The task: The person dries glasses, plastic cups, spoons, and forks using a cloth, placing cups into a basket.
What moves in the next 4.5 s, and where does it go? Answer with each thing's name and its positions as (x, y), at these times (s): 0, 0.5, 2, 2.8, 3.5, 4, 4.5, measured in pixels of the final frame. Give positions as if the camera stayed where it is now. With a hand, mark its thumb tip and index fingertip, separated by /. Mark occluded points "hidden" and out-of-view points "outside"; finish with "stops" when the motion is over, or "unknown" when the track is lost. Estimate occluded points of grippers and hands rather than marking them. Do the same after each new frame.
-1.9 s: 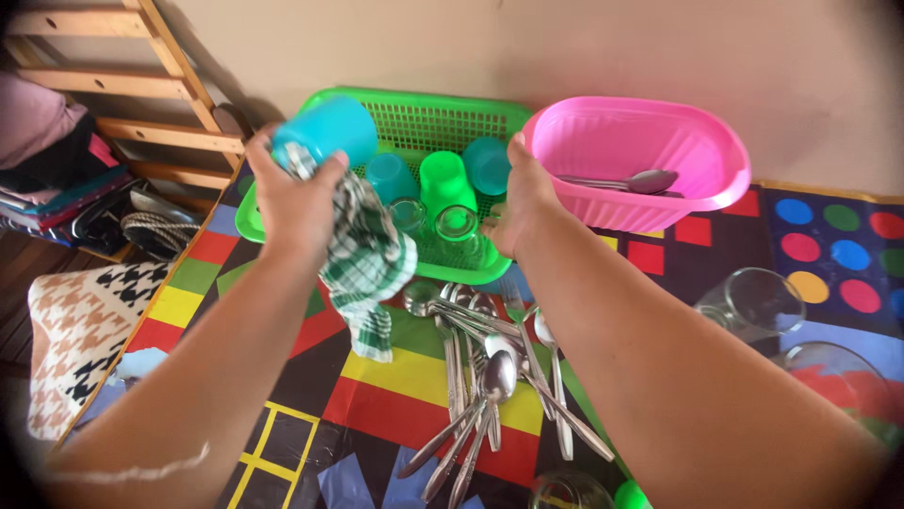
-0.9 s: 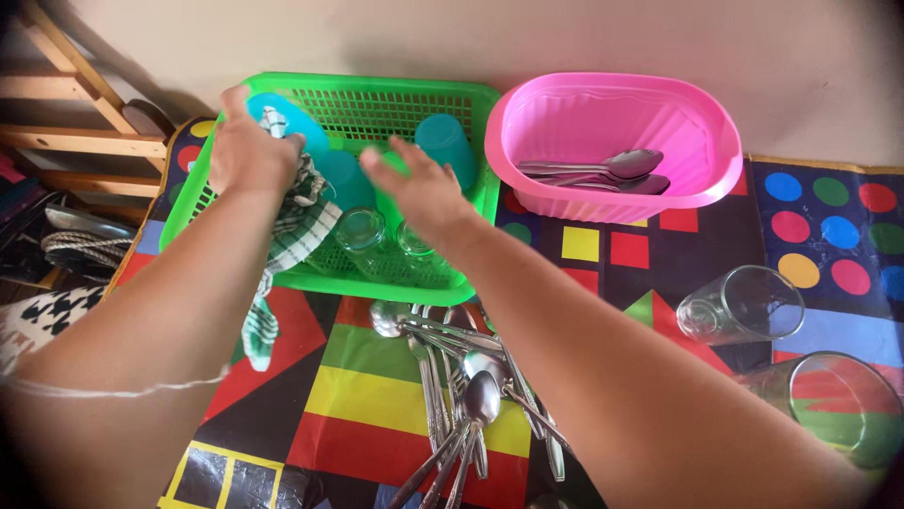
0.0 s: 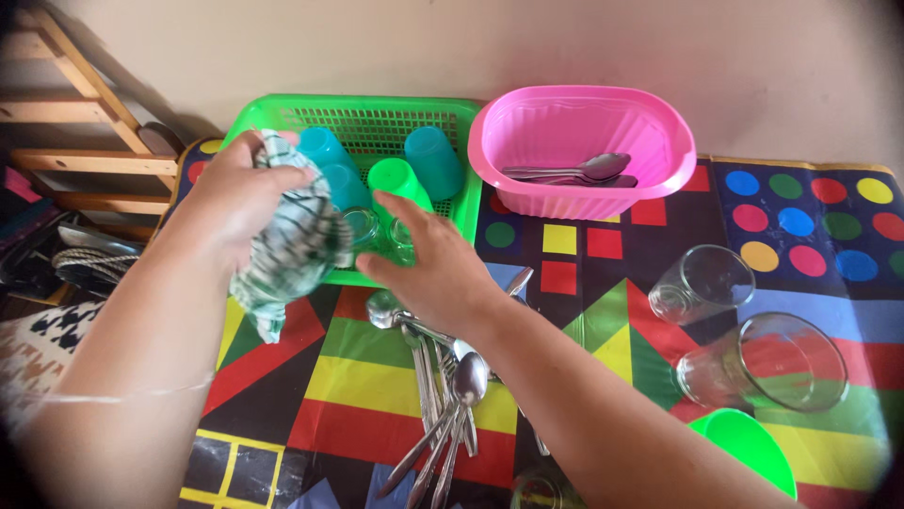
green and white checked cloth: (292, 240) (378, 371) (410, 504) (358, 401) (437, 364) (370, 360) (476, 469)
metal spoon: hidden hidden hidden (502, 290) (495, 423) (570, 347) (530, 383)
left hand: (309, 178)/(296, 141) (329, 316)/(340, 279) (453, 413)/(443, 369) (283, 335)/(322, 328) (342, 325)/(409, 332) (295, 329)/(321, 258) (458, 457)/(432, 343)
right hand: (359, 265)/(382, 189) (383, 278)/(381, 255) (504, 357)/(523, 327) (500, 298)/(505, 286) (474, 439)/(461, 476) (551, 422)/(525, 397) outside

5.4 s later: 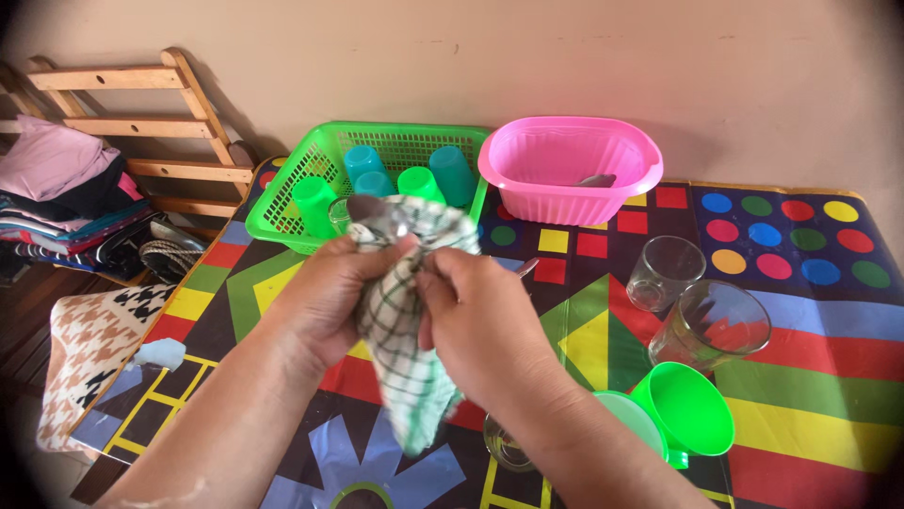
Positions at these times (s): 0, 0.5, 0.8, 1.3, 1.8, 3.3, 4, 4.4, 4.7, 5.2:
green and white checked cloth: (407, 318) (405, 312) (409, 333) (402, 343) (404, 324) (384, 242) (431, 323) (429, 228) (394, 276) (429, 242)
metal spoon: (400, 238) (410, 258) (421, 263) (441, 270) (460, 277) hidden (418, 212) (417, 205) (428, 254) (430, 244)
left hand: (414, 239)/(422, 246) (409, 237)/(414, 239) (442, 316)/(426, 328) (443, 319)/(438, 304) (427, 283)/(430, 266) (346, 144)/(356, 159) (425, 195)/(435, 224) (400, 184)/(406, 187) (400, 181)/(389, 180) (410, 207)/(400, 206)
right hand: (421, 272)/(420, 296) (441, 283)/(440, 303) (485, 311)/(486, 309) (476, 306)/(480, 305) (477, 291)/(482, 299) (413, 283)/(405, 321) (440, 251)/(426, 279) (429, 257)/(417, 296) (432, 262)/(426, 307) (435, 268)/(419, 309)

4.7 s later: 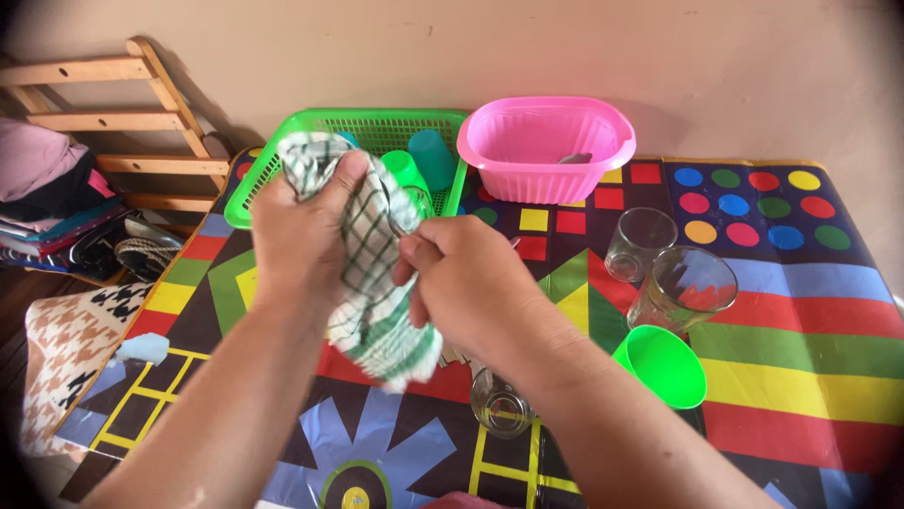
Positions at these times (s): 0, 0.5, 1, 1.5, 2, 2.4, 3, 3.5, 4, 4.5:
green and white checked cloth: (370, 262) (406, 228) (407, 285) (444, 270) (434, 324) (426, 325) (412, 262) (399, 238) (415, 263) (425, 253)
metal spoon: (403, 236) (405, 228) (407, 220) (408, 213) (420, 265) (457, 172) (439, 181) (430, 187) (421, 193) (437, 197)
left hand: (372, 166)/(361, 166) (384, 193)/(375, 193) (389, 196)/(393, 201) (385, 200)/(397, 214) (439, 202)/(447, 223) (456, 224)/(460, 237) (391, 175)/(417, 169) (403, 178)/(401, 185) (416, 195)/(421, 211) (436, 194)/(433, 213)
right hand: (407, 244)/(403, 289) (410, 251)/(396, 292) (428, 247)/(427, 289) (416, 253)/(403, 284) (437, 183)/(436, 208) (457, 186)/(430, 199) (440, 207)/(423, 233) (429, 241)/(421, 278) (431, 232)/(422, 277) (440, 232)/(426, 275)

